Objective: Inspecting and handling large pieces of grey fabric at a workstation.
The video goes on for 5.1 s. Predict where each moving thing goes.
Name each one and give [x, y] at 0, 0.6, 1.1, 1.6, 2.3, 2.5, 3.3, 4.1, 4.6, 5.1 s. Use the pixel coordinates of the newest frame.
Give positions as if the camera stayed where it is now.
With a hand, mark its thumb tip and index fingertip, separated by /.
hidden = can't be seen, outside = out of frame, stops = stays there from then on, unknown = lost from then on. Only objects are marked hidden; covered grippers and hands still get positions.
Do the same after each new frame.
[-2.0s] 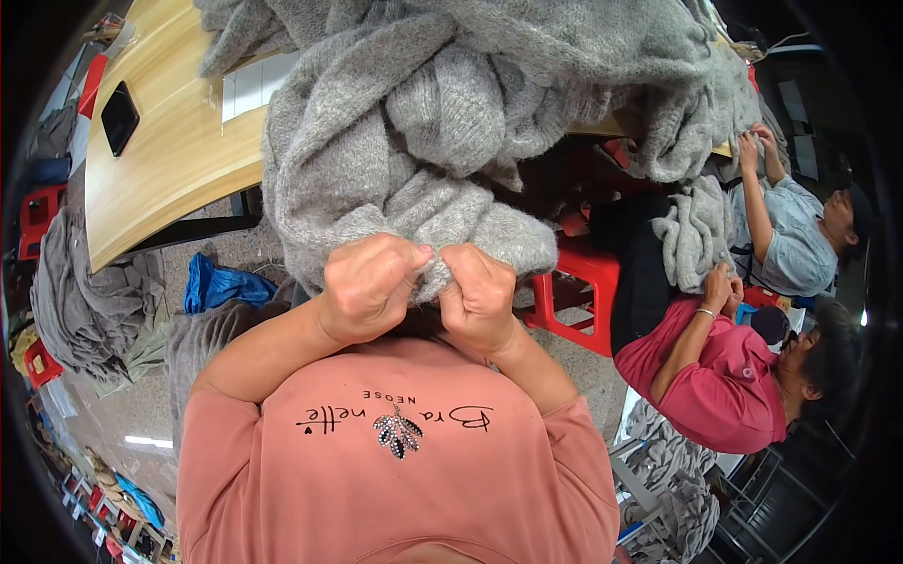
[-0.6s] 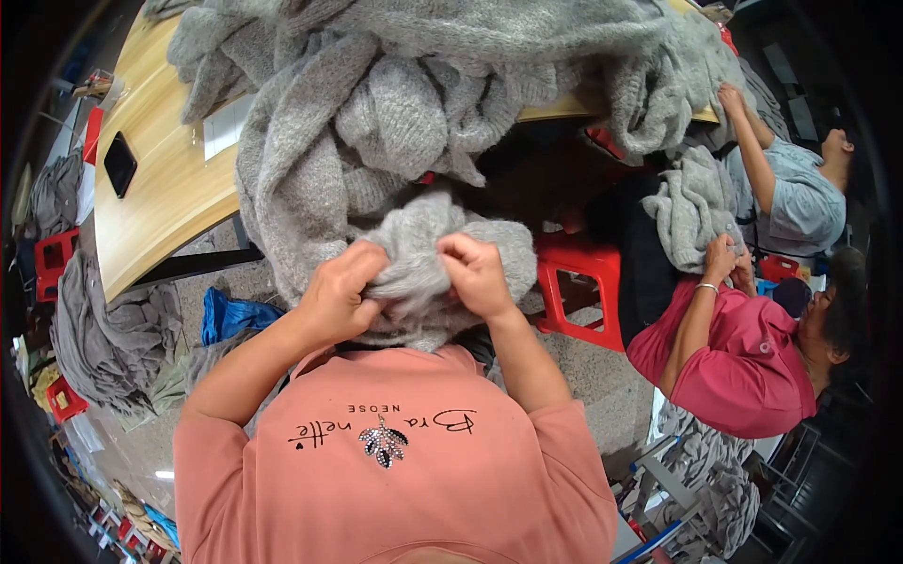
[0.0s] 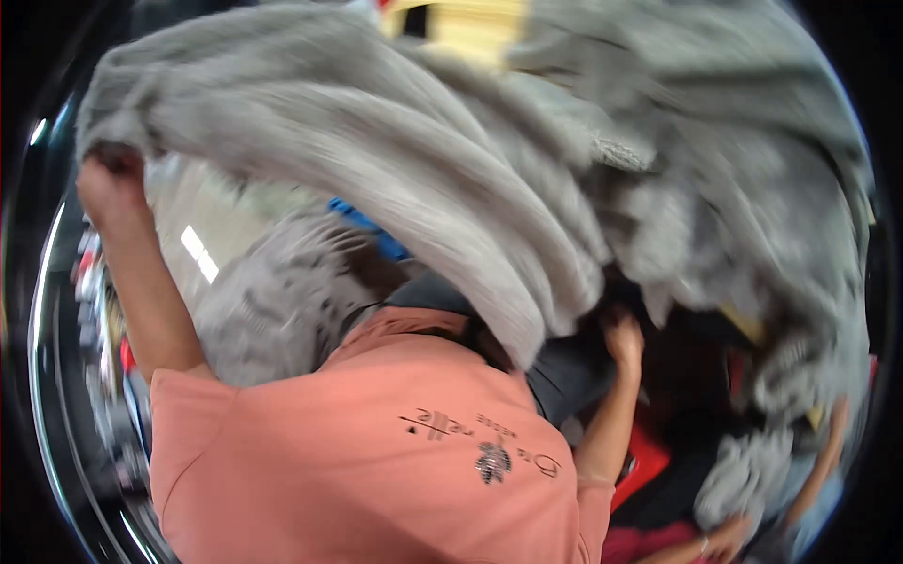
grey knit sweater: [374, 155] [97, 395] hidden hidden hidden hidden hidden hidden hidden hidden
grey knit sweater: hidden hidden hidden [725, 8] [641, 145] [636, 137] [510, 207] [612, 219] outside [622, 219]
left hand: [77, 156]/[92, 125] [77, 416]/[80, 417] [354, 261]/[361, 223] outside [645, 190]/[642, 169] [705, 165]/[678, 148] outside/[415, 547] unknown
right hand: [608, 317]/[613, 312] [596, 279]/[597, 280] [593, 326]/[598, 319] [571, 353]/[578, 349] [660, 309]/[676, 297] [637, 288]/[666, 276] [483, 340]/[476, 284] [570, 322]/[566, 321] [584, 371]/[711, 311] [572, 438]/[602, 372]

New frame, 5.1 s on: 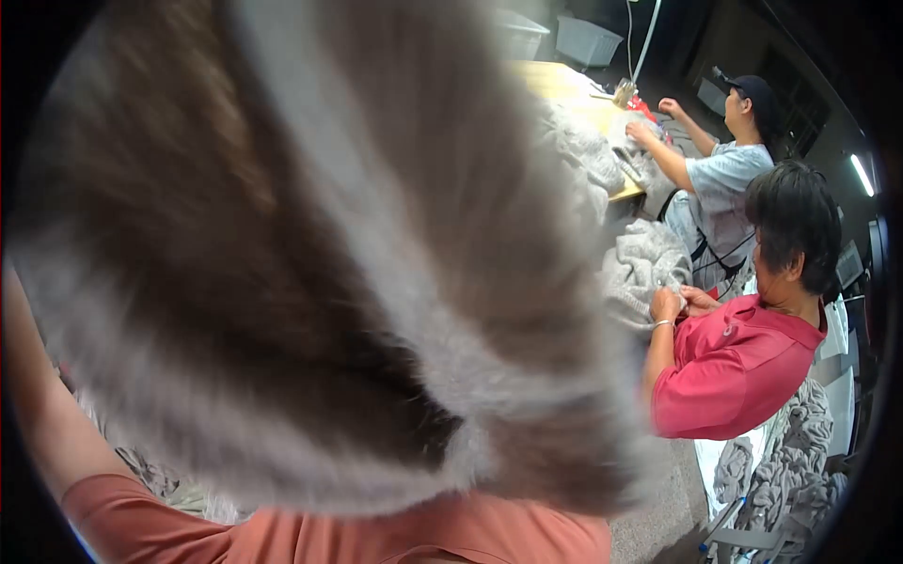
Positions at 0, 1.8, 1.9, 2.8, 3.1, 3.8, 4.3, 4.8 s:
grey knit sweater: [332, 268] [379, 382] [379, 382] [371, 343] [373, 343] [367, 344] [362, 348] [355, 336]
right hand: [439, 376]/[412, 336] [392, 361]/[392, 350] [393, 361]/[393, 351] [357, 369]/[346, 340] [357, 366]/[344, 356] [362, 365]/[355, 363] [371, 371]/[364, 359] [360, 359]/[348, 350]

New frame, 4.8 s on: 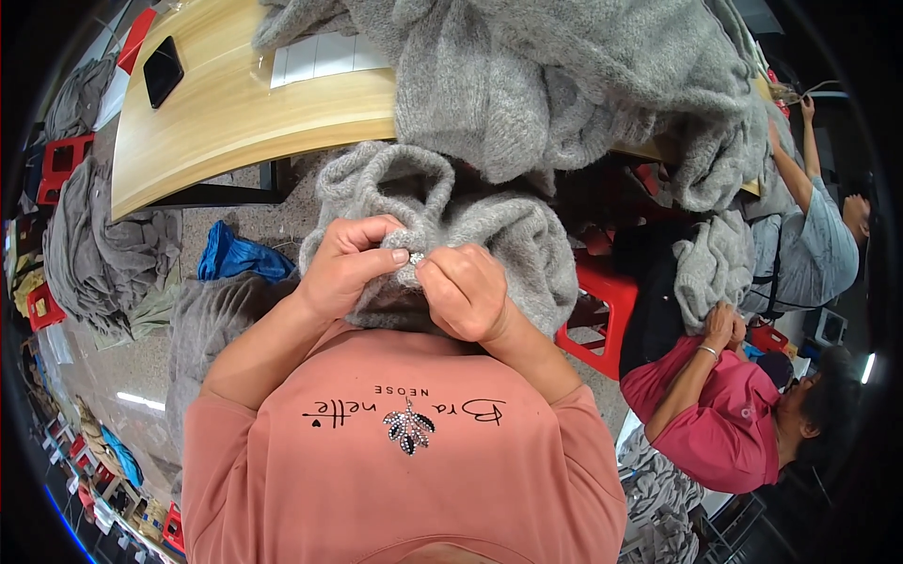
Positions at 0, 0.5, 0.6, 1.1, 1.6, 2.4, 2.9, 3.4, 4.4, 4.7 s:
left hand: [403, 260]/[412, 251] [397, 271]/[402, 262] [394, 274]/[403, 265] [373, 267]/[391, 254] [377, 247]/[383, 238] [389, 252]/[389, 246] [398, 256]/[399, 251] [306, 206]/[318, 190] [401, 253]/[412, 245] [402, 253]/[407, 240]
right hand: [433, 271]/[425, 264] [428, 263]/[416, 258] [427, 273]/[414, 267] [420, 266]/[414, 252] [471, 213]/[471, 194] [420, 248]/[415, 240] [417, 255]/[413, 240] [459, 233]/[460, 216] [431, 269]/[423, 261] [431, 256]/[422, 245]

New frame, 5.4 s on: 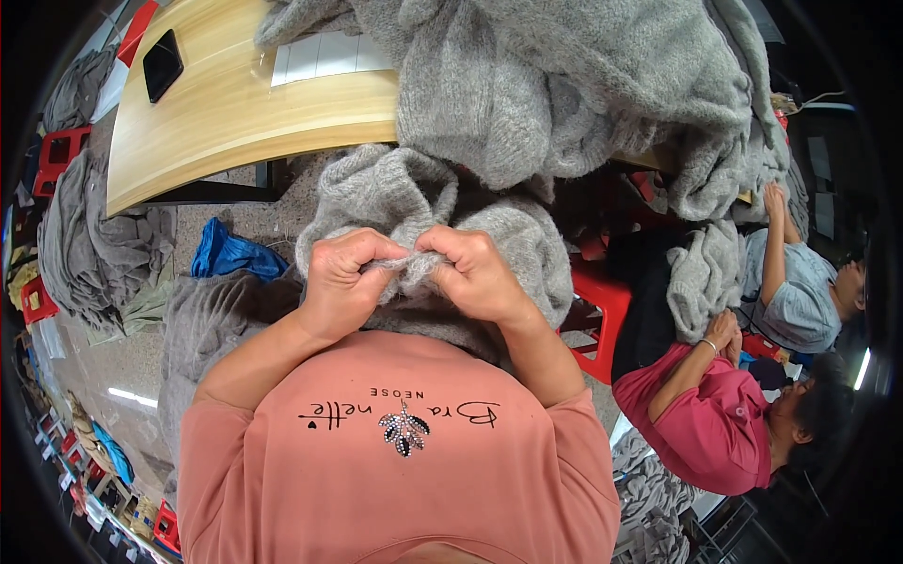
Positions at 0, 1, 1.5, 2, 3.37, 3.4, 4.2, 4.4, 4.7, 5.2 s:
grey knit sweater: [435, 237] [503, 271] [509, 263] [509, 263] [453, 237] [453, 237] [444, 227] stops
left hand: [397, 264]/[403, 259] [354, 228]/[366, 222] [360, 243]/[364, 241] [387, 256]/[381, 257] [422, 261]/[426, 259] [419, 258]/[424, 256] [398, 260]/[412, 247] [397, 264]/[413, 252] [392, 253]/[406, 242] [392, 255]/[403, 245]
right hand: [434, 271]/[423, 254] [404, 253]/[418, 250] [394, 271]/[402, 247] [400, 248]/[415, 254] [443, 276]/[443, 271] [443, 272]/[443, 266] [444, 266]/[418, 241] [441, 269]/[427, 252] [437, 265]/[429, 258] [437, 272]/[420, 253]

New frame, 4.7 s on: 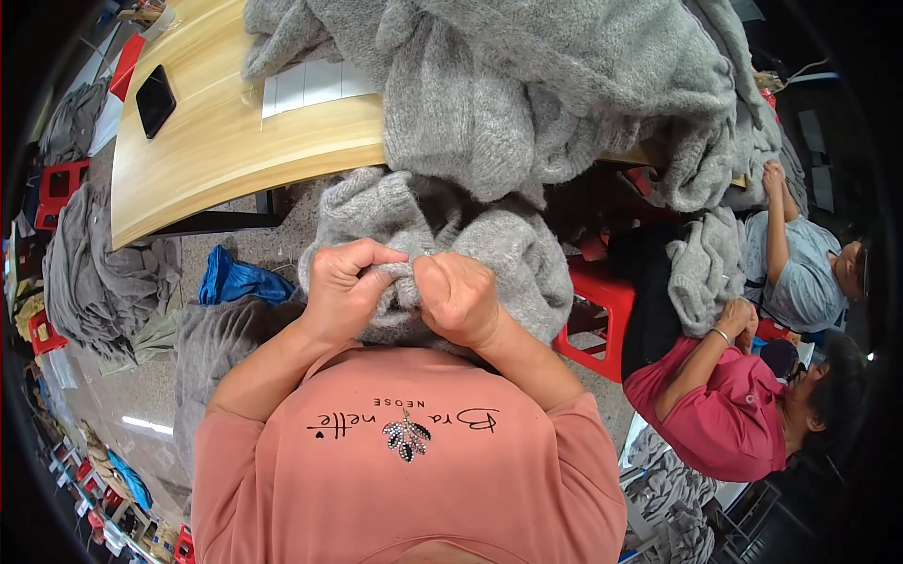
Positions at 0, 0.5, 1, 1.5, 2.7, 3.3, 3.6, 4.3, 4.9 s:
grey knit sweater: [435, 247] [433, 249] [432, 249] [432, 263] [488, 276] [513, 274] [509, 272] stops
left hand: [389, 272]/[402, 261] [389, 274]/[398, 264] [384, 272]/[394, 265] [340, 236]/[348, 225] [354, 319]/[349, 287] [391, 268]/[388, 265] [386, 273]/[378, 276] stops
right hand: [433, 280]/[424, 274] [435, 287]/[416, 269] [422, 283]/[423, 276] [465, 264]/[448, 240] [407, 334]/[406, 277] [406, 272]/[414, 269] [402, 274]/[408, 271] [392, 275]/[406, 273] [392, 280]/[406, 276]

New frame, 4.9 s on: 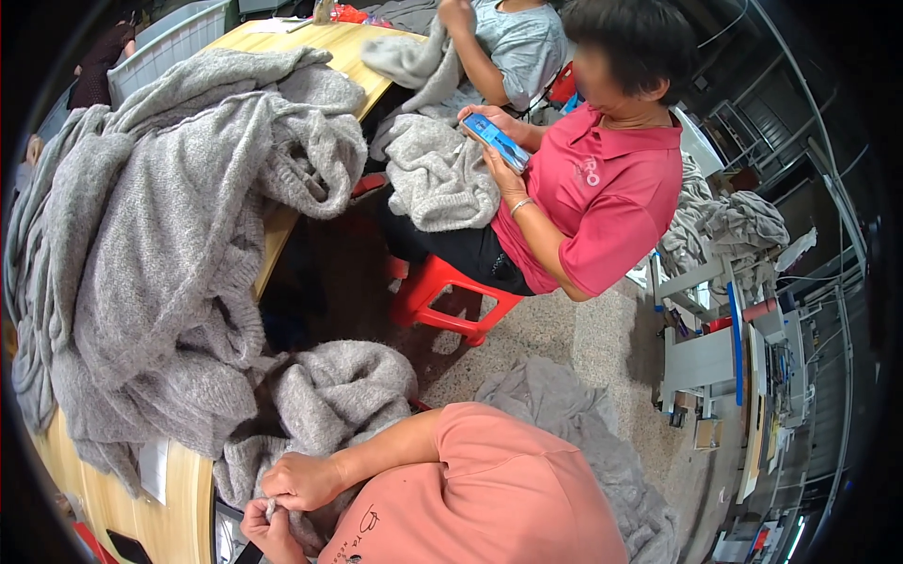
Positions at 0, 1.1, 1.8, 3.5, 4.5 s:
grey knit sweater: [317, 420] [312, 426] [311, 425] [291, 473] [305, 446]
left hand: [281, 506]/[279, 514] [228, 519]/[229, 506] [216, 521]/[220, 502] [225, 525]/[222, 515] [212, 530]/[216, 511]
right hand: [282, 506]/[284, 495] [289, 471]/[281, 463] [292, 474]/[284, 466] [300, 454]/[273, 447] [297, 456]/[291, 454]

